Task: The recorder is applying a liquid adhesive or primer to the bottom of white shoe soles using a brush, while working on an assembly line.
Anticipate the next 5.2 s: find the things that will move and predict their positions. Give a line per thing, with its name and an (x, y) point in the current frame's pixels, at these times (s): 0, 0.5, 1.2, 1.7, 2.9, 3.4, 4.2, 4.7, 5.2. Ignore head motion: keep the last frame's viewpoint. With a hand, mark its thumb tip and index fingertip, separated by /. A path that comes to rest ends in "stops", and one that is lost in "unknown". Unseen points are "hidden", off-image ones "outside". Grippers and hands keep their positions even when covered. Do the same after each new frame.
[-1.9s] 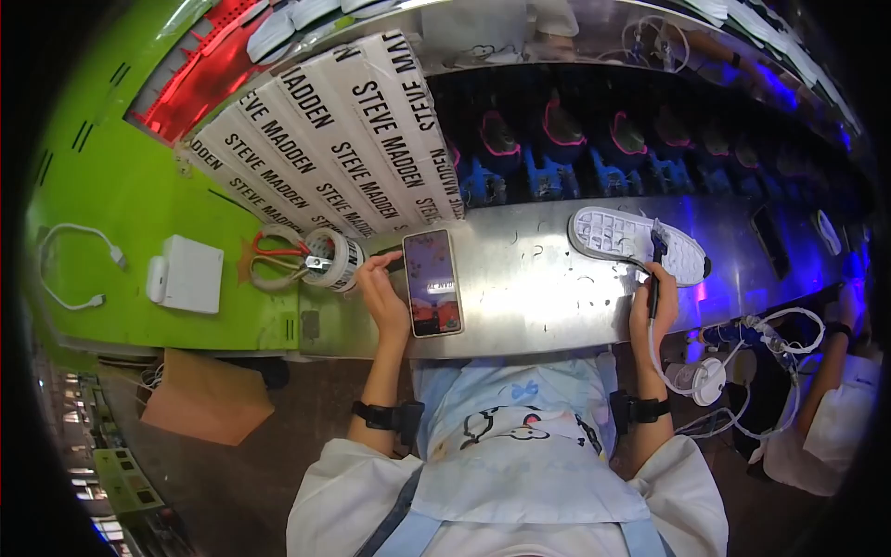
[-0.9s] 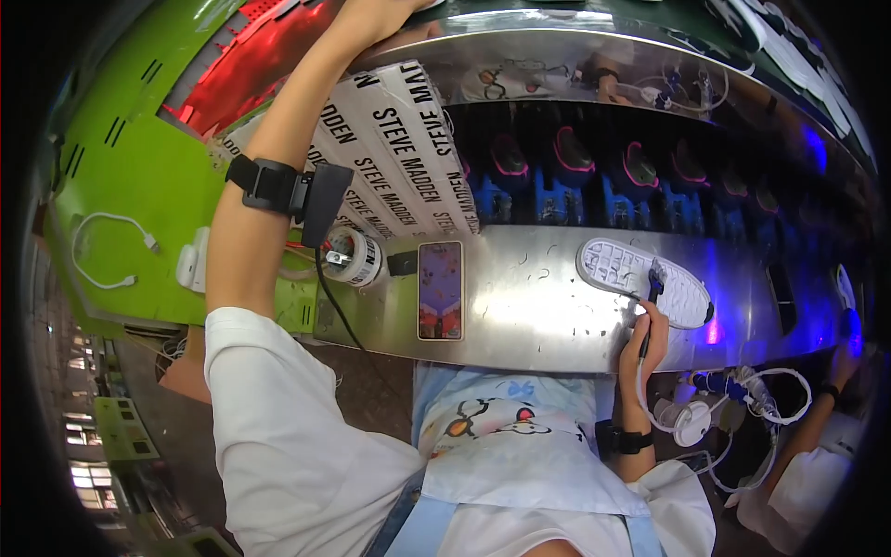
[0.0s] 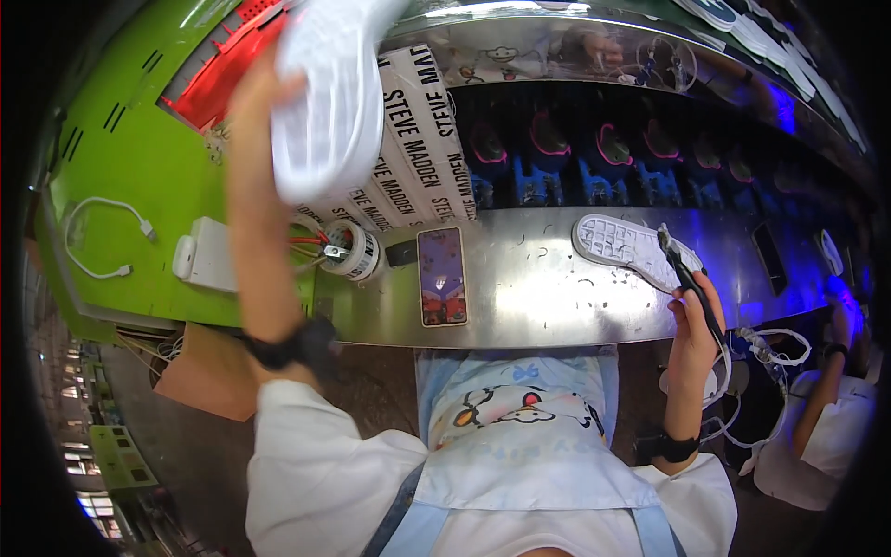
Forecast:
black glue brush with hose: (689, 283) (545, 347) (543, 356) (585, 379) (573, 344) (602, 343) (662, 293) (587, 245) (600, 265)
white shoe sole: (331, 91) (551, 282) (552, 276) (531, 346) (571, 276) (572, 301) (248, 58) stops
white shoe sole: (329, 15) (329, 15) (329, 15) (329, 15) (329, 15) (329, 15) outside (555, 272) (572, 294)
left hand: (297, 84)/(316, 53) (515, 278)/(552, 273) (524, 259)/(559, 273) (553, 312)/(554, 336) (549, 258)/(587, 275) (582, 276)/(587, 292) outside (504, 302)/(507, 292) (414, 272)/(410, 249)
right hand: (681, 296)/(684, 274) (554, 337)/(550, 318) (538, 365)/(519, 353) (580, 391)/(565, 383) (556, 353)/(548, 353) (597, 349)/(588, 346) (654, 314)/(660, 288) (600, 258)/(590, 237) (617, 280)/(608, 260)

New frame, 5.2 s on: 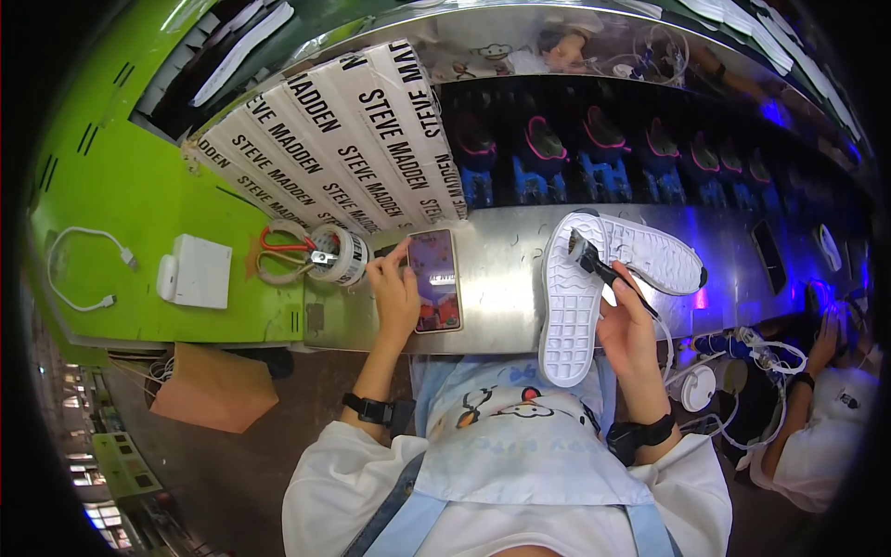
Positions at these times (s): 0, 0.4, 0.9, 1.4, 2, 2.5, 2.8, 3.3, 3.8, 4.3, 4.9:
black glue brush with hose: (601, 269) (603, 274) (604, 278) (604, 279) (605, 281) (589, 261) (602, 250) (610, 261) (589, 246) (532, 346) (597, 354)
white shoe sole: (572, 298) (574, 303) (575, 305) (575, 306) (576, 308) (553, 293) (565, 284) (575, 293) (549, 272) (521, 239) (526, 299)
left hand: (410, 272)/(406, 250) (404, 283)/(400, 264) (406, 272)/(406, 247) (398, 272)/(398, 255) (419, 306)/(421, 298) (509, 286)/(550, 278) (488, 294)/(496, 273) (423, 310)/(424, 305) (505, 269)/(553, 260) (484, 241)/(535, 241) (530, 262)/(548, 284)
right hand: (619, 285)/(610, 263) (621, 290)/(610, 269) (621, 293)/(610, 273) (620, 294)/(609, 274) (622, 295)/(611, 274) (610, 277)/(598, 251) (619, 267)/(605, 243) (628, 275)/(617, 252) (594, 258)/(589, 233) (527, 358)/(513, 338) (591, 361)/(574, 351)

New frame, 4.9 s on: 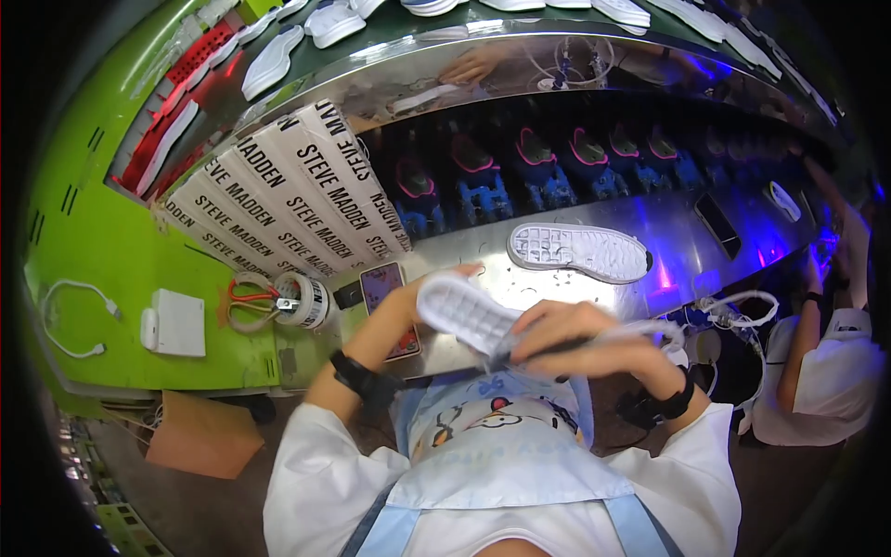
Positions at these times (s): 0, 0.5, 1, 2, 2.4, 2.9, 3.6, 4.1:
black glue brush with hose: (543, 350) (517, 323) (515, 348) (555, 302) (572, 291) (534, 269) (609, 249) (583, 242)
white shoe sole: (473, 315) (468, 280) (495, 268) (413, 191) (157, 139) (157, 139) (173, 126) (147, 150)
white shoe sole: (271, 63) (271, 63) (271, 63) (271, 63) (227, 96) (412, 280) (575, 280) (538, 272)
left hand: (474, 280)/(495, 298) (442, 280)/(488, 256) (463, 255)/(513, 255) (412, 181)/(437, 178) (223, 105)/(204, 119) (422, 294)/(420, 261) (162, 136)/(162, 140) (394, 224)/(414, 206)
right hand: (539, 358)/(520, 351) (481, 351)/(472, 339) (502, 350)/(491, 351) (578, 298)/(559, 303) (562, 304)/(562, 281) (526, 283)/(520, 250) (622, 256)/(611, 237) (593, 254)/(585, 232)

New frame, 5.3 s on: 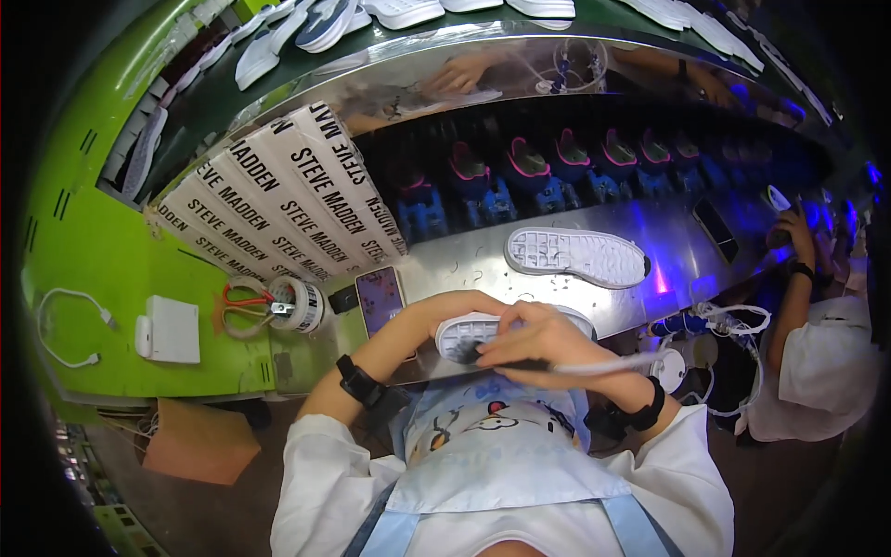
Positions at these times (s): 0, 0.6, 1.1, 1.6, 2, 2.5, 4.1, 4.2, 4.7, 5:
black glue brush with hose: (515, 361) (483, 352) (522, 338) (547, 350) (600, 282) (589, 285) (540, 311) (529, 301) (519, 322) (520, 354)
white shoe sole: (494, 334) (474, 279) (498, 273) (510, 310) (241, 103) (154, 145) stops
white shoe sole: (259, 58) (259, 58) (259, 58) (259, 58) (231, 77) (209, 94) (497, 276) (482, 279) (474, 256) (508, 281)
left hand: (504, 312)/(515, 328) (440, 286)/(488, 261) (463, 267)/(512, 270) (512, 289)/(529, 299) (258, 131)/(293, 99) (199, 111)/(204, 103) (453, 263)/(501, 262) (446, 278)/(504, 262) (440, 263)/(498, 247) (463, 266)/(522, 269)
right hand: (512, 378)/(488, 368) (474, 362)/(463, 342) (503, 347)/(493, 347) (544, 354)/(533, 351) (629, 275)/(594, 282) (576, 295)/(573, 274) (529, 340)/(514, 321) (519, 316)/(509, 294) (487, 325)/(474, 331) (498, 356)/(489, 354)

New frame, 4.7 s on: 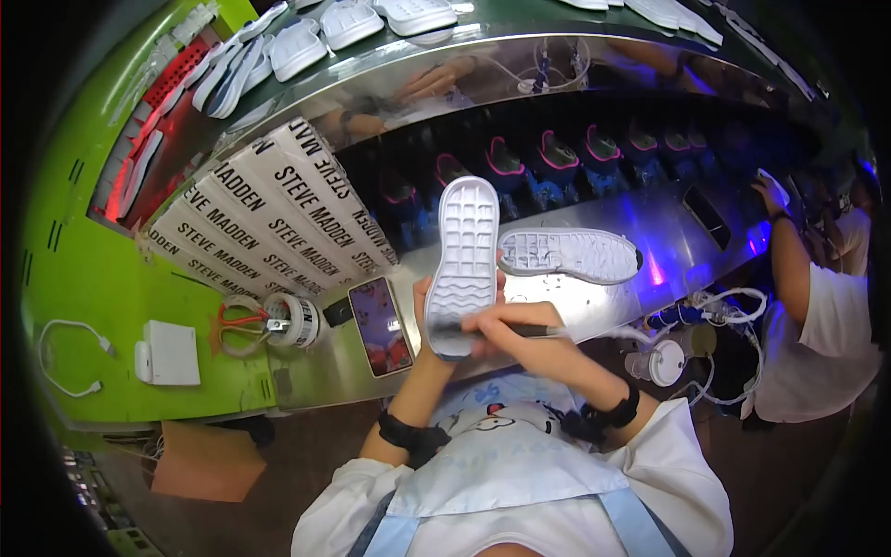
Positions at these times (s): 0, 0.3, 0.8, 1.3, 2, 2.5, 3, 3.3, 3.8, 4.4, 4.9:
black glue brush with hose: (512, 330) (515, 363) (585, 339) (591, 280) (504, 359) (483, 380) (518, 349) (536, 312) (494, 360) (527, 356) (572, 307)
white shoe sole: (462, 267) (498, 290) (497, 307) (139, 164) (139, 164) (139, 164) (139, 164) (139, 164) (139, 164) (139, 164) hidden
white shoe sole: (214, 79) (214, 79) (214, 79) (214, 79) (348, 315) (442, 281) (473, 336) (476, 279) (452, 272) (517, 306) (477, 251)
left hand: (429, 276)/(487, 255) (453, 278)/(512, 276) (489, 289)/(508, 290) (182, 97)/(192, 92) (320, 331)/(365, 305) (418, 292)/(457, 277) (507, 306)/(518, 320) (430, 275)/(478, 262) (423, 275)/(476, 252) (505, 280)/(529, 300) (445, 225)/(486, 232)
right hand: (480, 336)/(467, 342) (493, 366)/(484, 364) (566, 345)/(560, 342) (607, 278)/(585, 279) (505, 370)/(483, 350) (472, 389)/(453, 374) (514, 369)/(495, 365) (533, 329)/(519, 310) (475, 361)/(463, 351) (508, 368)/(500, 364) (562, 307)/(554, 315)

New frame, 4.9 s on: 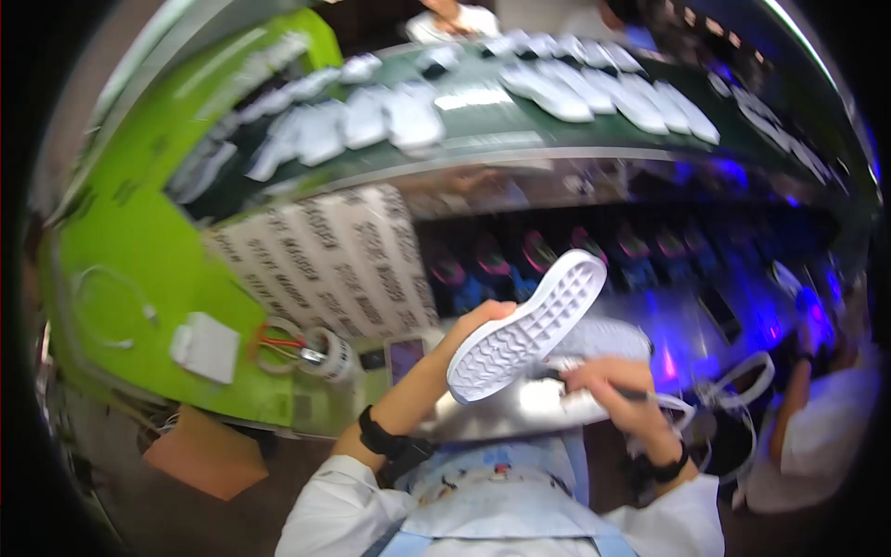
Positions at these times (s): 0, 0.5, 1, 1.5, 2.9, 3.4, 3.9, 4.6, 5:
black glue brush with hose: (599, 384) (605, 371) (537, 410) (517, 419) (519, 401) (538, 402) (569, 409) (585, 364) (609, 362)
white shoe sole: (526, 326) (219, 161) (219, 161) (219, 161) (219, 161) (219, 161) (219, 161) hidden hidden
white shoe sole with navy tread: (276, 145) (277, 131) (480, 359) (483, 341) (494, 330) (535, 341) (535, 371) (209, 159) (209, 159)
white shoe sole: hidden hidden (269, 138) (269, 138) (269, 138) (269, 138) (269, 138) (269, 138) (297, 126)
left hand: (503, 299)/(535, 311) (281, 145)/(261, 130) (432, 358)/(477, 348) (450, 350)/(493, 342) (458, 336)/(501, 319) (489, 330)/(532, 342) (528, 348)/(534, 363) (241, 170)/(231, 151) (338, 143)/(325, 142)
right hand: (591, 384)/(582, 389) (591, 378)/(591, 361) (524, 425)/(509, 402) (499, 429)/(486, 412) (499, 398)/(491, 379) (519, 404)/(511, 402) (549, 413)/(543, 407) (602, 351)/(576, 361) (618, 349)/(600, 350)

